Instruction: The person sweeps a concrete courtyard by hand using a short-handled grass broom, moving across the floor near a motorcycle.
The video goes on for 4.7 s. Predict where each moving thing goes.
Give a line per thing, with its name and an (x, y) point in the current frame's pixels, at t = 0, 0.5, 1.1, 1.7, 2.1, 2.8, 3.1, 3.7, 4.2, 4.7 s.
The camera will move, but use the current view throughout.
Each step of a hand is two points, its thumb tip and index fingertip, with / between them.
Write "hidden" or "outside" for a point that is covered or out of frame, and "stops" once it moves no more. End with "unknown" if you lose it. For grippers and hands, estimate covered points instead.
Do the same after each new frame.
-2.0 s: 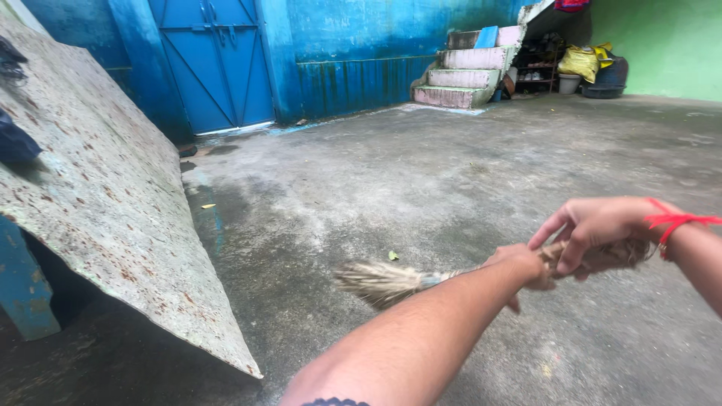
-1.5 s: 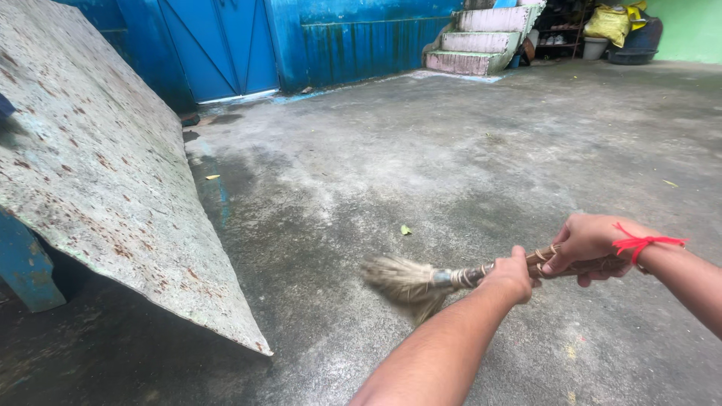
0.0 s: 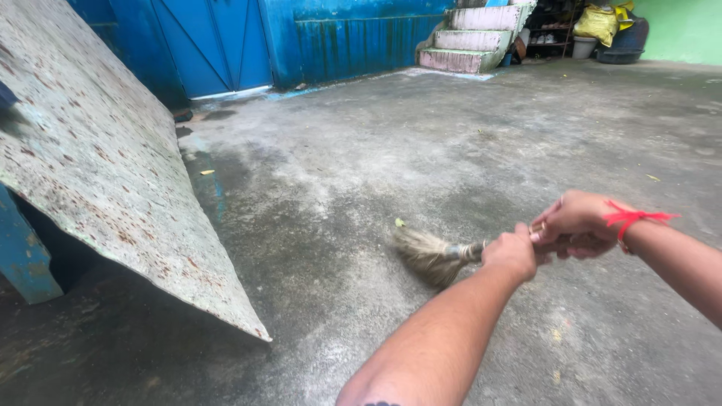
short-handled grass broom: (472, 251) (488, 263) (475, 244) (525, 319) (668, 350) (509, 268) (517, 318) (526, 269) (529, 302) (573, 240)
left hand: (553, 259)/(522, 237) (602, 254)/(564, 239) (570, 236)/(544, 229) (589, 358)/(550, 354) (624, 309)/(596, 361) (499, 248)/(502, 280) (484, 271)/(477, 304) (511, 244)/(511, 278) (494, 269)/(489, 293) (615, 216)/(604, 245)
right hand: (533, 238)/(526, 235) (575, 216)/(582, 223) (552, 211)/(559, 218) (587, 352)/(565, 355) (613, 337)/(596, 363) (508, 297)/(496, 299) (491, 327)/(477, 329) (521, 292)/(512, 301) (495, 320)/(480, 319) (596, 273)/(577, 278)

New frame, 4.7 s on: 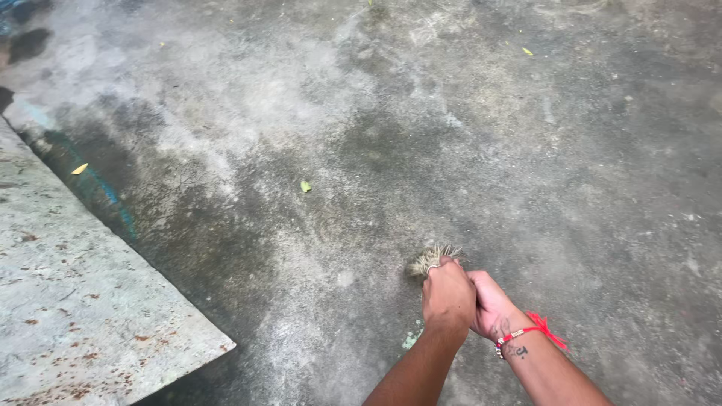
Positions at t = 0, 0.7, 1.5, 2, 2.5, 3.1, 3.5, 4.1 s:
short-handled grass broom: (439, 258) (527, 296) (548, 290) (576, 260) (577, 263) (606, 262) (550, 234) (583, 243)
left hand: (457, 261)/(454, 272) (523, 299)/(516, 306) (550, 312)/(538, 306) (587, 302)/(572, 294) (593, 289)/(580, 286) (593, 268)/(582, 267) (558, 243)/(547, 247) (591, 241)/(576, 248)
right hand: (455, 270)/(444, 275) (512, 310)/(502, 309) (533, 306)/(519, 305) (566, 297)/(564, 285) (574, 296)/(562, 288) (581, 267)/(570, 266) (541, 258)/(531, 257) (578, 263)/(564, 259)

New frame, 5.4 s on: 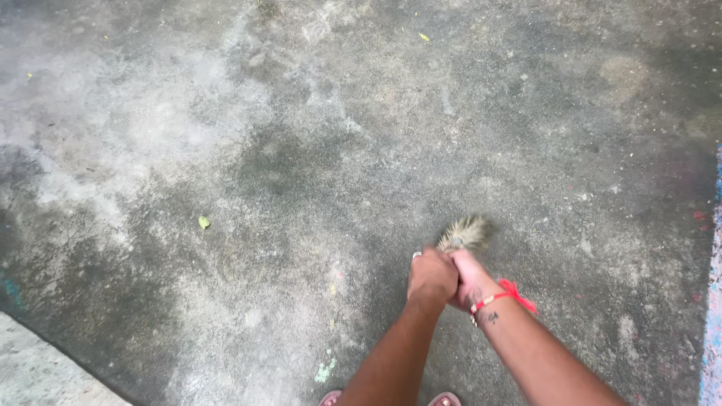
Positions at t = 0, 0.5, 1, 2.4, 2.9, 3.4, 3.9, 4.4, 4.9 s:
short-handled grass broom: (452, 244) (551, 236) (504, 221) (570, 247) (541, 244) (624, 240) (573, 235) (623, 245) (553, 210)
left hand: (446, 250)/(436, 254) (539, 243)/(526, 252) (548, 238)/(494, 234) (577, 289)/(551, 270) (585, 268)/(533, 260) (642, 286)/(601, 265) (617, 280)/(569, 262) (644, 281)/(611, 273) (587, 225)/(564, 230)
right hand: (441, 255)/(429, 255) (535, 243)/(531, 245) (495, 231)/(481, 238) (531, 265)/(521, 267) (532, 265)/(523, 270) (605, 275)/(603, 266) (557, 271)/(567, 261) (585, 264)/(577, 259) (536, 228)/(528, 225)

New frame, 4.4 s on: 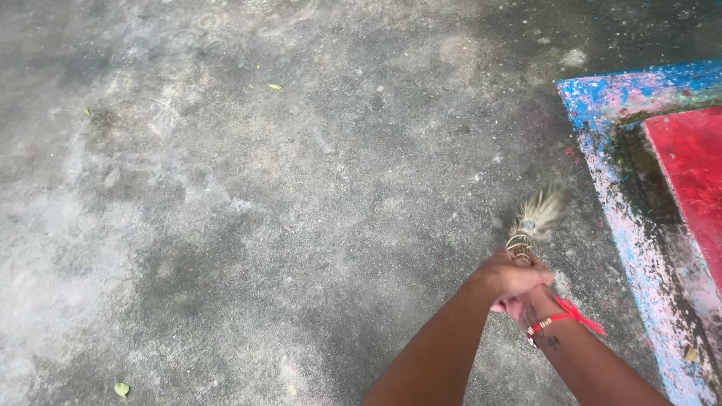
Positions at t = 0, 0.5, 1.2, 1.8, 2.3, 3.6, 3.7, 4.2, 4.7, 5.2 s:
short-handled grass broom: (522, 238) (452, 232) (478, 217) (527, 199) (586, 216) (531, 184) (514, 176) (532, 159) (423, 147) (460, 154)
left hand: (550, 281)/(524, 275) (480, 251)/(467, 253) (511, 235)/(481, 239) (545, 241)/(507, 231) (613, 223)/(559, 223) (586, 183)/(538, 210) (581, 180)/(527, 200) (556, 166)/(514, 173) (482, 150)/(453, 156) (477, 157)/(449, 169)
right hand: (504, 262)/(497, 258) (449, 248)/(441, 245) (472, 238)/(475, 226) (532, 225)/(526, 218) (558, 224)/(543, 224) (531, 207)/(524, 214) (530, 198)/(524, 206) (514, 176)/(507, 181) (452, 162)/(443, 171) (446, 176)/(440, 179)

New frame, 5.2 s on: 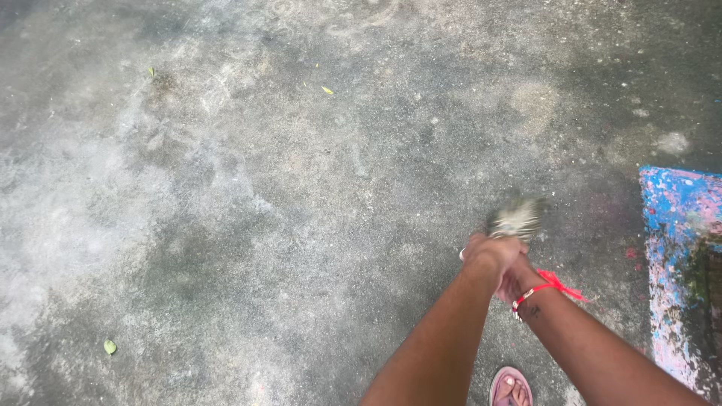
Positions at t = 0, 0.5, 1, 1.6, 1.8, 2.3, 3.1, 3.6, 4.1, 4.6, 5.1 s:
short-handled grass broom: (504, 232) (477, 205) (543, 234) (524, 207) (580, 220) (522, 219) (600, 219) (568, 181) (661, 226) (549, 169) (614, 212)
left hand: (521, 251)/(487, 246) (533, 235)/(496, 231) (561, 248)/(529, 248) (576, 247)/(525, 239) (601, 253)/(562, 249) (583, 241)/(538, 247) (623, 226)/(577, 240) (623, 216)/(567, 213) (671, 230)/(636, 228) (615, 186)/(559, 190) (629, 216)/(607, 225)
right hand: (483, 246)/(476, 247) (494, 234)/(495, 222) (514, 244)/(503, 244) (545, 241)/(536, 236) (560, 244)/(552, 239) (532, 249)/(534, 232) (571, 236)/(567, 229) (589, 217)/(587, 205) (615, 231)/(598, 231) (571, 198)/(557, 198) (606, 231)/(598, 230)

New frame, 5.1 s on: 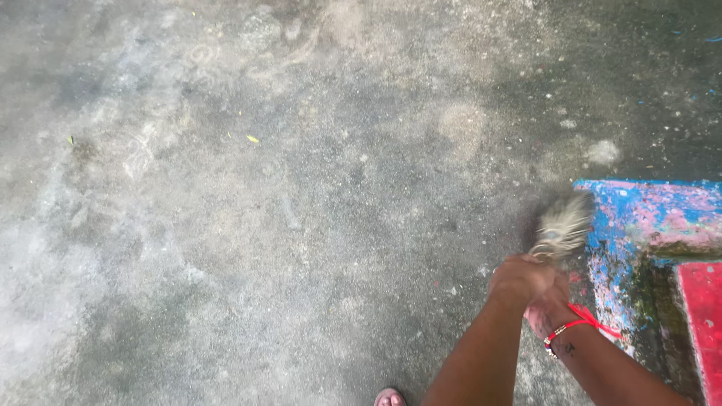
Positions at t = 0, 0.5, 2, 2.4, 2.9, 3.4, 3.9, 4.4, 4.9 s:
short-handled grass broom: (544, 250) (447, 217) (513, 135) (565, 171) (496, 160) (563, 151) (490, 147) (491, 124) (414, 130)
left hand: (550, 266)/(535, 270) (491, 246)/(480, 240) (544, 157)/(508, 162) (572, 170)/(548, 183) (543, 158)/(517, 181) (593, 157)/(570, 175) (520, 145)/(511, 175) (496, 142)/(490, 159) (445, 133)/(446, 142)
right hand: (542, 266)/(536, 263) (471, 253)/(475, 234) (522, 160)/(510, 161) (543, 184)/(530, 192) (509, 178)/(499, 182) (550, 176)/(552, 172) (485, 171)/(483, 177) (475, 154)/(490, 149) (425, 150)/(416, 139)

